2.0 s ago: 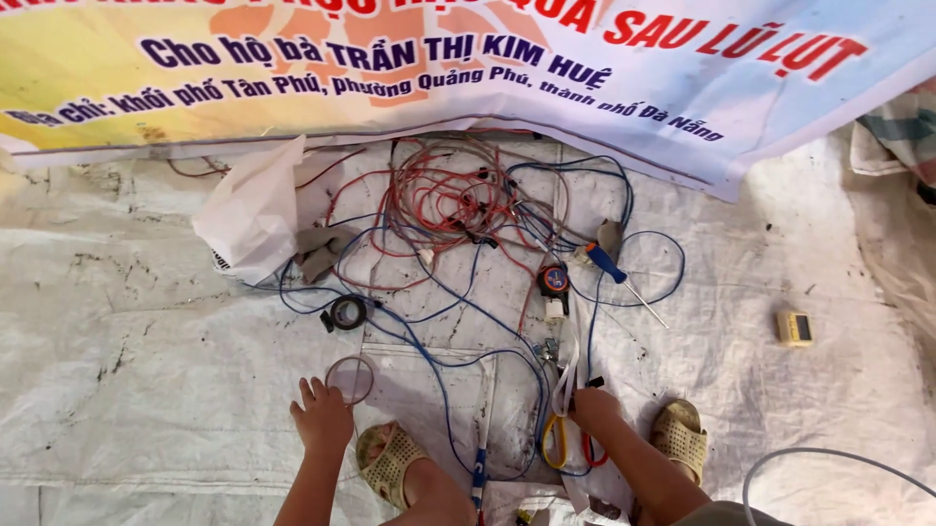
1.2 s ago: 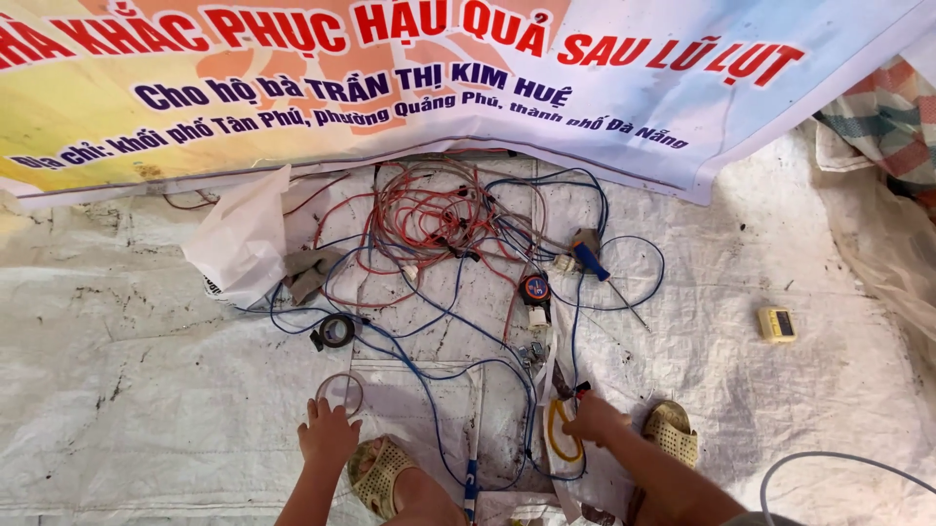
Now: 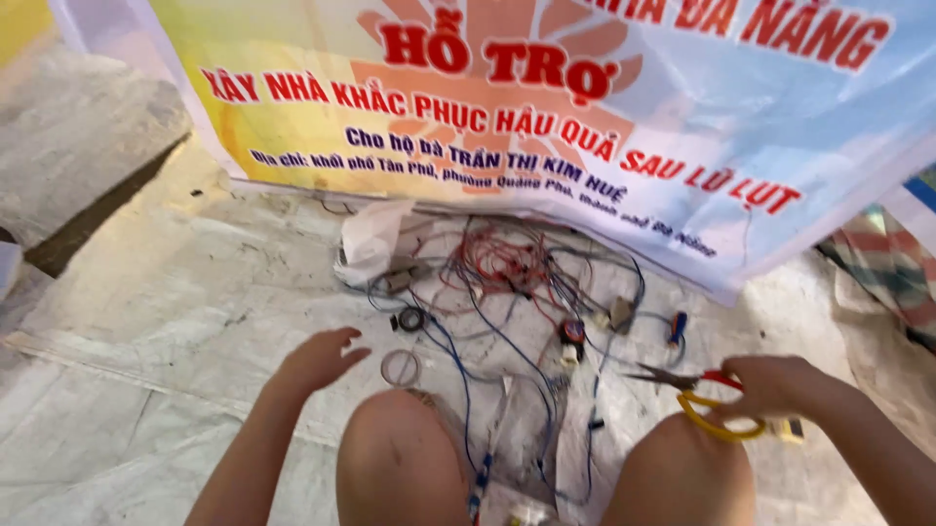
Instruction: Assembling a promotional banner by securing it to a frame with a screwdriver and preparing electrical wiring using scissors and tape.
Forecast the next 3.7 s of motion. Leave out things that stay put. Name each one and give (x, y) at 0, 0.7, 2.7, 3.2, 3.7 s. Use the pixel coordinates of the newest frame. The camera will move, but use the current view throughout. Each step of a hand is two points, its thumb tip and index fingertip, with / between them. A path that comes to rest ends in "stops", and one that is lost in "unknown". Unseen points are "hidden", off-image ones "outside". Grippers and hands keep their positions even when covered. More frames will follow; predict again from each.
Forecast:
red and yellow handled scissors: (702, 394) (656, 320) hidden hidden hidden
grey-green wiping cloth: (401, 278) (401, 278) hidden (686, 31) (934, 26)
left hand: (365, 353)/(356, 337) (409, 397)/(401, 390) (539, 249)/(544, 247) (540, 56)/(561, 13) (528, 27)/outside
right hand: (713, 422)/(735, 391) (645, 333)/(635, 328) (541, 258)/(528, 238) (666, 73)/(659, 56) (862, 44)/(924, 9)

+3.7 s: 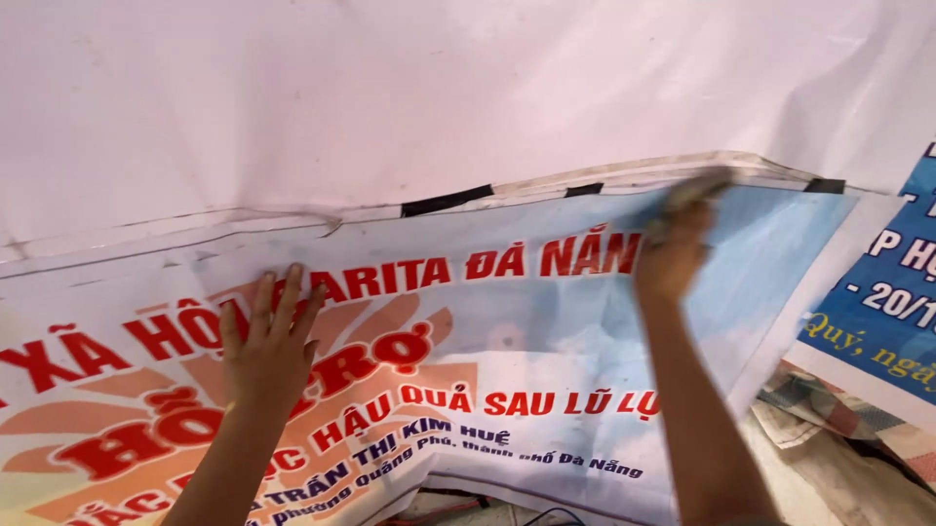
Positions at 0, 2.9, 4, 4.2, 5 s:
grey-green wiping cloth: (690, 196) (632, 415) (658, 469) (648, 459) (543, 524)
printed HỖ TRỢ charity banner: (307, 387) (307, 387) (307, 387) (307, 387) (260, 415)
right hand: (649, 231)/(679, 194) (606, 425)/(619, 416) (640, 494)/(637, 464) (632, 486)/(629, 460) outside/(542, 514)

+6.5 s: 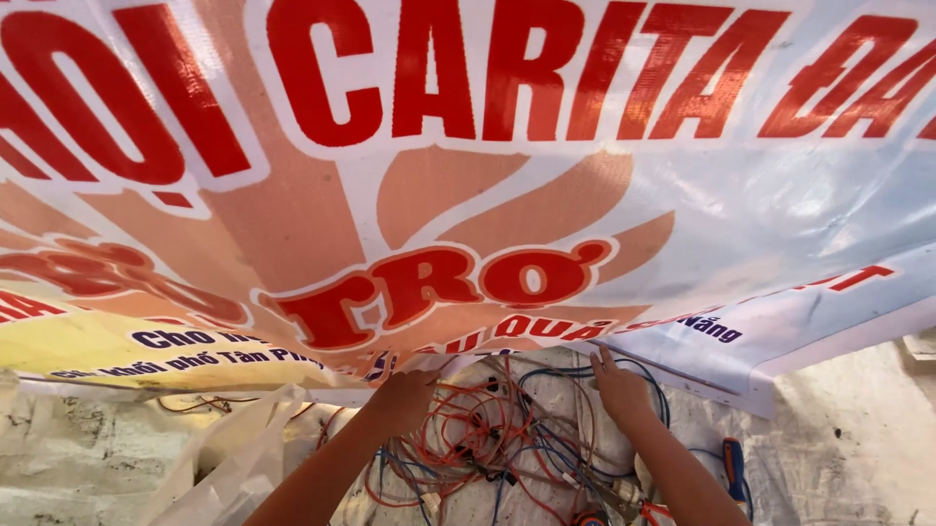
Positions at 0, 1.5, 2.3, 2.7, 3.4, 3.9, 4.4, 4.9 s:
grey-green wiping cloth: hidden (597, 408) (601, 406) (603, 405) (602, 394) (793, 131) outside outside
printed HỖ TRỢ charity banner: (336, 278) (324, 250) (355, 249) (327, 250) (309, 242) (203, 244) stops
left hand: (418, 401)/(425, 391) (447, 435)/(455, 377) (430, 412)/(424, 379) (401, 395)/(389, 368) (404, 393)/(389, 375) (362, 360)/(358, 326) (377, 392)/(361, 356) (361, 387)/(347, 365)
right hand: (601, 381)/(596, 352) (591, 384)/(573, 351) (588, 383)/(577, 348) (600, 387)/(588, 355) (598, 374)/(606, 364) (894, 169)/(902, 107) unknown

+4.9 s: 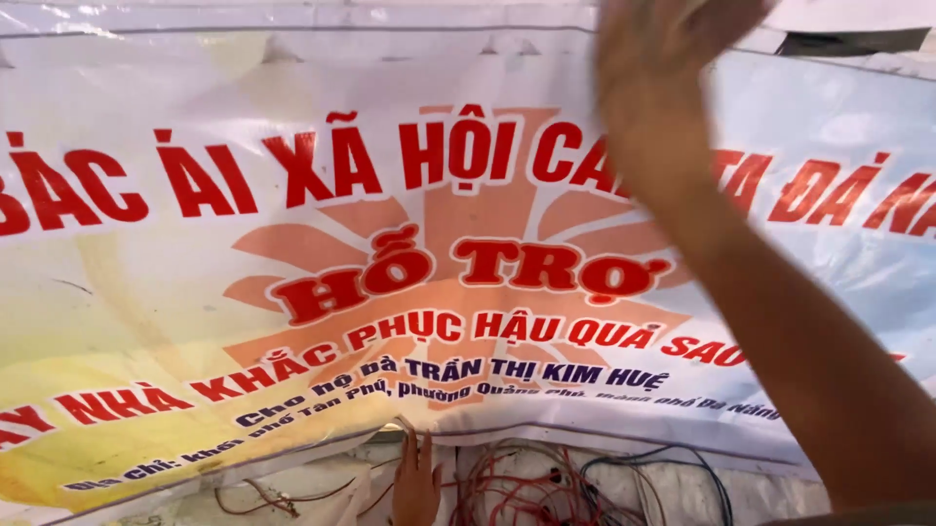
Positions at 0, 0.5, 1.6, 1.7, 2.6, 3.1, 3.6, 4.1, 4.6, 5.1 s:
grey-green wiping cloth: (709, 22) (631, 20) (556, 467) (552, 490) (688, 152) (338, 27) outside outside outside outside
left hand: (440, 466)/(428, 443) (457, 464)/(446, 469) (504, 441)/(527, 440) (525, 464)/(546, 464) (608, 174)/(628, 118) (434, 58)/(391, 42) outside outside outside outside
right hand: (626, 80)/(608, 44) (540, 85)/(546, 23) (525, 467)/(529, 463) (546, 462)/(545, 460) (802, 337)/(748, 286) (765, 317)/(745, 314) (925, 244)/(903, 192) outside outside outside

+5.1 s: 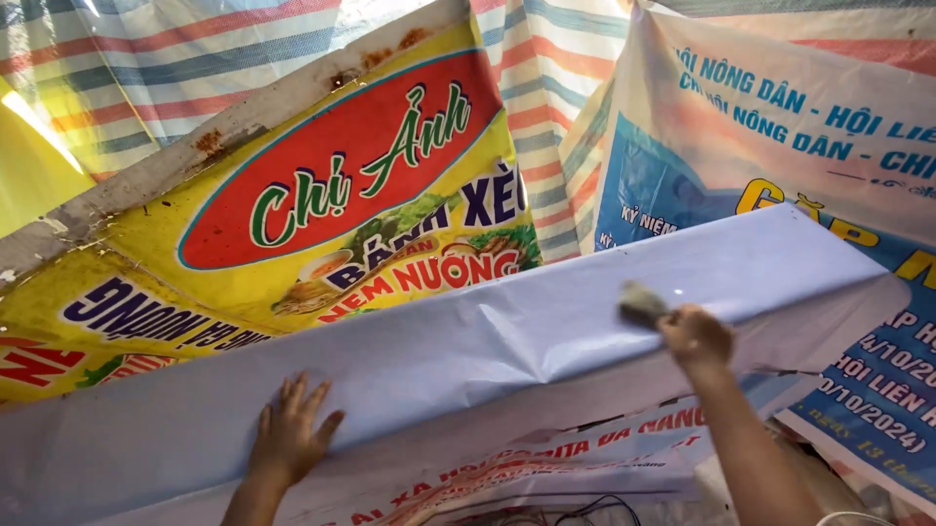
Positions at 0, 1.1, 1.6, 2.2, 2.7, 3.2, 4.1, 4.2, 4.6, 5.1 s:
grey-green wiping cloth: (642, 305) (732, 314) (545, 354) (560, 336) (571, 323) (747, 255) (789, 228) (787, 237) (764, 227) (653, 252)
left hand: (347, 413)/(326, 381) (365, 407)/(347, 383) (501, 367)/(491, 347) (453, 369)/(424, 345) (478, 367)/(444, 349) (462, 360)/(428, 344) (453, 342)/(427, 313) (454, 337)/(429, 310) (485, 355)/(450, 337) (534, 350)/(500, 334)
right hand: (657, 323)/(666, 326) (741, 338)/(733, 349) (566, 368)/(556, 359) (808, 286)/(806, 290) (582, 336)/(572, 334) (743, 274)/(739, 277) (801, 244)/(785, 239) (796, 241)/(778, 238) (774, 232)/(765, 232) (624, 264)/(620, 270)

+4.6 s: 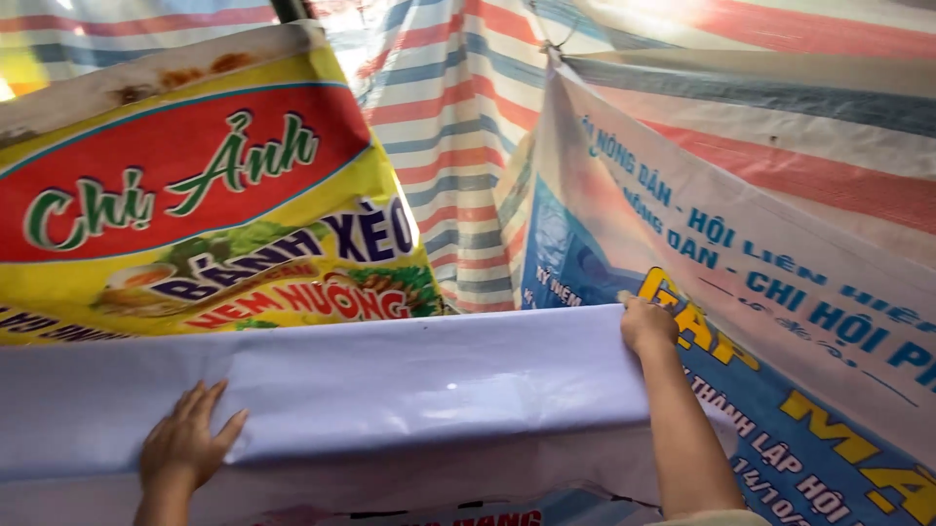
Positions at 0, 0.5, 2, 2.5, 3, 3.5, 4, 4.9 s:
grey-green wiping cloth: (626, 300) (498, 311) (234, 391) (207, 336) (15, 317) (82, 304) outside outside
left hand: (240, 412)/(217, 384) (288, 417)/(261, 391) outside outside outside outside outside outside
right hand: (631, 308)/(630, 305) (459, 321)/(461, 326) (208, 367)/(245, 368) (225, 339)/(229, 338) outside/(2, 342) (74, 311)/(102, 309) outside outside

